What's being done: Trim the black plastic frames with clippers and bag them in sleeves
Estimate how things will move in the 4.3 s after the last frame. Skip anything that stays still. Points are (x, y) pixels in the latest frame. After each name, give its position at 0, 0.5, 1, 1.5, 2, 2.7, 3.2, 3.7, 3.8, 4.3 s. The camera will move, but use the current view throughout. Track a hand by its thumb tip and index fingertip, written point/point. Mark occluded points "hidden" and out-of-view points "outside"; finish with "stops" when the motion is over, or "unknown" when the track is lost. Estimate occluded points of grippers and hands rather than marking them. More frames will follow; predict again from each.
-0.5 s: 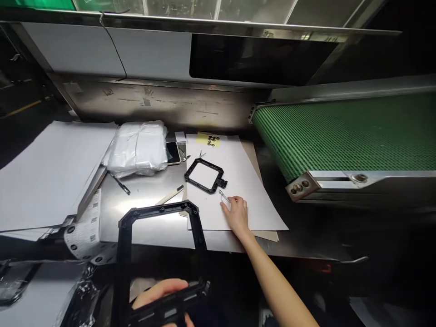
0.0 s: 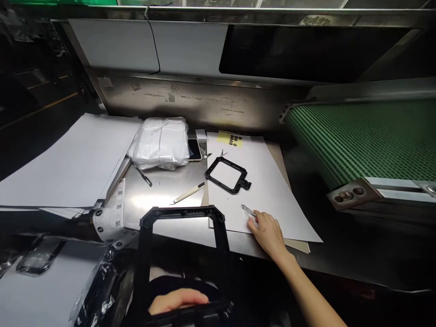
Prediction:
black plastic frame: hidden (187, 277) (188, 282) (189, 290) (187, 294) (185, 296) (184, 297) (185, 294) stops
metal nail clippers: (249, 212) (247, 225) (235, 305) (227, 321) (224, 326) outside outside (211, 322) (211, 321) (207, 315)
right hand: (247, 216)/(252, 214) (253, 228)/(248, 225) (258, 320)/(245, 309) outside/(237, 326) outside outside outside outside outside outside

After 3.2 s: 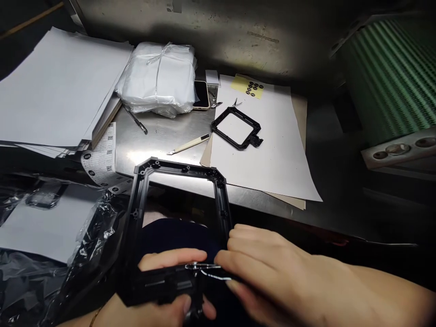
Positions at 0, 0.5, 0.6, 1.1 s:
metal nail clippers: (206, 270) (208, 265) (208, 265) (205, 261)
left hand: (200, 290)/(202, 254) (196, 286)/(203, 251) (199, 286)/(206, 250) (201, 280)/(206, 245)
right hand: (233, 277)/(223, 280) (232, 274)/(225, 268) (230, 276)/(224, 270) (228, 267)/(224, 275)

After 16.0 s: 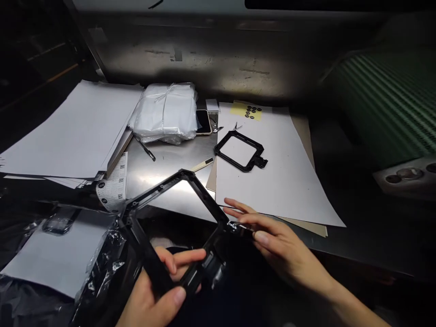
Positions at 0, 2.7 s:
black plastic frame: (178, 236) (208, 276)
metal nail clippers: (242, 228) (203, 301)
left hand: (190, 288)/(182, 277) (195, 291)/outside
right hand: (248, 233)/(234, 226) (213, 301)/(232, 317)

